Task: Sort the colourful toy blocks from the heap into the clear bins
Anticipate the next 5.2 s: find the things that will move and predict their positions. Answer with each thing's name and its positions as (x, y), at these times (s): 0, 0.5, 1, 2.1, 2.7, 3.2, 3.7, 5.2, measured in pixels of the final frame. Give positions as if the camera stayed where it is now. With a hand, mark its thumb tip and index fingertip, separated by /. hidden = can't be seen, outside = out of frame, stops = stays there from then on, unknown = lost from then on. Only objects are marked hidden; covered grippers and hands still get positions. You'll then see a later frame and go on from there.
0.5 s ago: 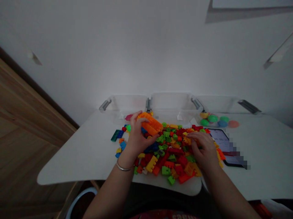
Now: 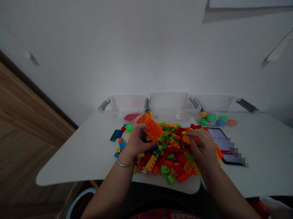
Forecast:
large orange car-shaped block: (151, 127) (155, 130) (178, 97) (170, 118) stops
red studded block: (180, 131) (180, 131) (180, 131) (180, 131) hidden hidden (176, 131) (167, 133)
left hand: (158, 141)/(147, 130) (162, 146)/(156, 121) (148, 129)/(150, 121) (147, 128)/(150, 124) (148, 129)/(151, 127) (148, 129)/(151, 127) (148, 129)/(151, 127) (161, 137)/(162, 132)
right hand: (191, 138)/(185, 136) (167, 139)/(163, 136) (187, 106)/(186, 105) (184, 109)/(181, 107) (178, 135)/(176, 132) (179, 133)/(174, 129) (178, 131)/(174, 126) (174, 135)/(173, 130)

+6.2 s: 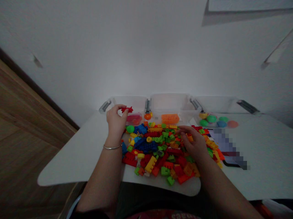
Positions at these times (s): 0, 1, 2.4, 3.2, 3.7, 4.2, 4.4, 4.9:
red studded block: (127, 110) (130, 118) stops
light blue wheeled block: (141, 129) (141, 129) (145, 123) (167, 135) (166, 131) (168, 131) (168, 132) (158, 121)
left hand: (127, 110)/(125, 108) (135, 118)/(136, 113) (143, 128)/(143, 124) (167, 141)/(167, 136) (163, 135)/(164, 122) (163, 136)/(164, 124) (160, 133)/(161, 124) (153, 129)/(146, 122)
right hand: (182, 133)/(178, 128) (180, 135)/(175, 131) (179, 136)/(174, 133) (173, 143)/(170, 135) (175, 139)/(171, 131) (176, 139)/(174, 129) (176, 139)/(174, 128) (178, 137)/(178, 125)

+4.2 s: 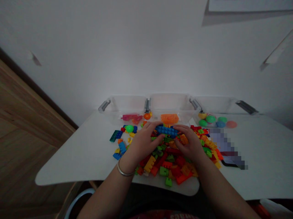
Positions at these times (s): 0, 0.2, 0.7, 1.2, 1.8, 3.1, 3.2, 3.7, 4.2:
light blue wheeled block: (167, 131) (167, 131) (157, 120) (127, 105) (134, 117) (131, 118) stops
left hand: (162, 135)/(163, 123) (159, 133)/(160, 124) (152, 128)/(146, 121) (123, 111)/(121, 103) (130, 112)/(131, 113) (149, 131)/(151, 128) (149, 131)/(151, 128) (147, 130)/(150, 129) (147, 126)/(150, 125)

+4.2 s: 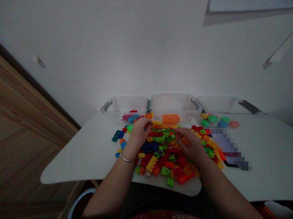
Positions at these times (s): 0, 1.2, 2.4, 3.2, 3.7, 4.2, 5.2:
long yellow block: (157, 125) hidden (134, 123) stops
long red block: (156, 134) (156, 134) (154, 135) (154, 122) (122, 102) (132, 110) (133, 116)
left hand: (149, 126)/(152, 125) (126, 113)/(130, 112) (143, 133)/(147, 132) (146, 124)/(149, 121) (119, 110)/(118, 107) (127, 112)/(127, 110) (140, 139)/(140, 134)
right hand: (178, 137)/(173, 130) (176, 139)/(170, 135) (175, 140)/(168, 137) (177, 137)/(171, 135) (176, 138)/(171, 136) stops

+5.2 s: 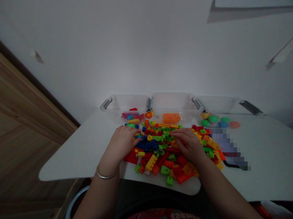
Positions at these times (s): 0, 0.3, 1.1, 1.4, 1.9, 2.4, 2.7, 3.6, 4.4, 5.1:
long dark blue block: (142, 139) (142, 139) (141, 139) (139, 136) (133, 110) (129, 107) (128, 119) stops
small light blue block: hidden hidden hidden hidden (138, 136) (138, 136) (138, 136) (138, 136) (148, 136) (159, 135)
left hand: (140, 137)/(141, 132) (138, 142)/(136, 139) (136, 144)/(135, 143) (133, 139)/(132, 139) (128, 116)/(127, 113) (124, 108)/(123, 107) (123, 109)/(124, 108) (135, 137)/(137, 135) (137, 135)/(137, 135) (155, 135)/(157, 136)

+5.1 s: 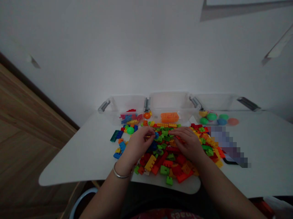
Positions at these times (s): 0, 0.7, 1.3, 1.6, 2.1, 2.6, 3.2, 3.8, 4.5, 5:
small light blue block: (157, 136) (168, 137) (207, 116) (227, 107) (204, 116) stops
left hand: (153, 136)/(155, 136) (166, 139)/(168, 135) (153, 135)/(155, 135) (156, 139)/(157, 139) (156, 139)/(157, 138) (156, 142)/(160, 140) (135, 133)/(136, 130) (129, 138)/(128, 139) (130, 138)/(129, 139) (133, 133)/(132, 136)
right hand: (175, 137)/(169, 135) (171, 140)/(169, 138) (208, 120)/(212, 118) (228, 109)/(231, 108) (220, 111)/(217, 107) (212, 115)/(210, 110) (179, 135)/(174, 133) stops

